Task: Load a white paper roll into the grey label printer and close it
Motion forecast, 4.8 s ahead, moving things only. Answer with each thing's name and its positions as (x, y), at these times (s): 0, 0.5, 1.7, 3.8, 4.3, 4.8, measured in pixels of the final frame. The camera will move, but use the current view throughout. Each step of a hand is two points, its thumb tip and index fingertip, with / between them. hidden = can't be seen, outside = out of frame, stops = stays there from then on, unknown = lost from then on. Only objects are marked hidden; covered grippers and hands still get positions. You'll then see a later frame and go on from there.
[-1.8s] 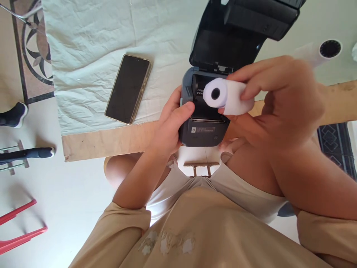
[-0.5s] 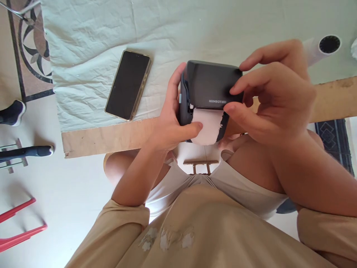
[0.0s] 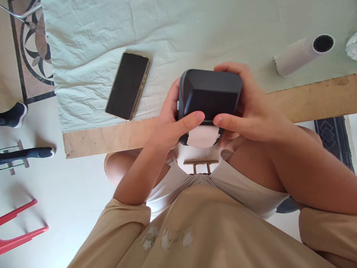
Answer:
white paper roll with small core: (203, 135) (203, 133) (213, 107) (256, 70) stops
white paper roll with wide black core: (303, 55) (303, 55) (303, 55) hidden hidden (223, 90)
left hand: (199, 106)/(197, 83) (201, 89)/(197, 82) (196, 91)/(206, 79) (179, 88)/(197, 82) (181, 86)/(199, 79) (192, 90)/(196, 81)
right hand: (208, 123)/(207, 74) (203, 118)/(206, 73) (232, 92)/(224, 93) unknown

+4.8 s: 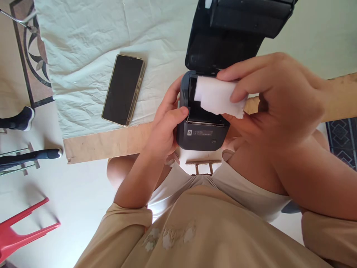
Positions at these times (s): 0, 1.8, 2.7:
white paper roll with wide black core: (220, 96) (205, 137) (199, 147)
left hand: (187, 96)/(192, 84) (201, 126)/(189, 76) (198, 112)/(195, 93)

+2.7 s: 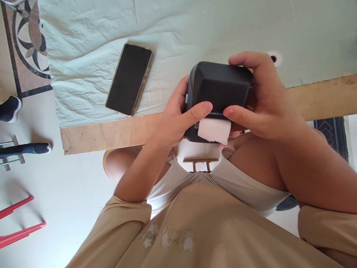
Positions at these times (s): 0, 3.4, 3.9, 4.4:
white paper roll with small core: (275, 59) (275, 59) (250, 81) (232, 97)
white paper roll with wide black core: (214, 130) (323, 47) stops
left hand: (212, 97)/(205, 83) (206, 82)/(212, 78) (202, 82)/(206, 81) (209, 89)/(207, 76)
right hand: (217, 114)/(221, 66) (266, 84)/(300, 27) (275, 57)/(293, 11) (225, 105)/(233, 87)

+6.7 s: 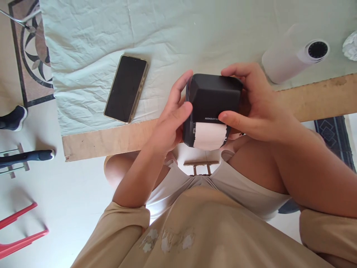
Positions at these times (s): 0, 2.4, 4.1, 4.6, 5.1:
white paper roll with small core: (210, 135) hidden (260, 77) stops
white paper roll with wide black core: (295, 60) (301, 43) (318, 42) (280, 67) (237, 95)
left hand: (196, 86)/(195, 77) (196, 87)/(193, 78) (198, 89)/(195, 78) (195, 91)/(194, 79) (202, 98)/(194, 78)
right hand: (214, 119)/(215, 80) (293, 30)/(282, 33) (317, 49)/(306, 35) unknown

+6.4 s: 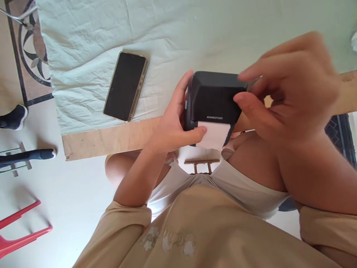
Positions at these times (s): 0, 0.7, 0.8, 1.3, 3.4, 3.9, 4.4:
white paper roll with wide black core: (213, 134) (212, 141) (211, 139) (213, 137) hidden (293, 70) hidden
left hand: (208, 130)/(195, 72) (213, 104)/(208, 79) (206, 94)/(205, 79) (188, 84)/(201, 96) (193, 92)/(195, 74) (198, 91)/(197, 73) (199, 88)/(196, 73)
right hand: (233, 95)/(229, 84) (216, 130)/(217, 77) (216, 125)/(218, 76) (220, 118)/(219, 78) unknown

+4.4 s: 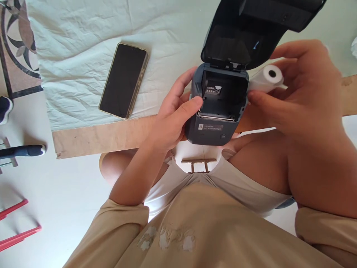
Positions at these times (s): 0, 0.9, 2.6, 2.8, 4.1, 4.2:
white paper roll with small core: (267, 79) hidden (222, 113) (222, 113) (221, 132) (217, 133)
left hand: (204, 85)/(200, 70) (199, 86)/(201, 71) (218, 124)/(194, 67) (219, 127)/(195, 66) (211, 105)/(198, 63) (211, 95)/(198, 64)

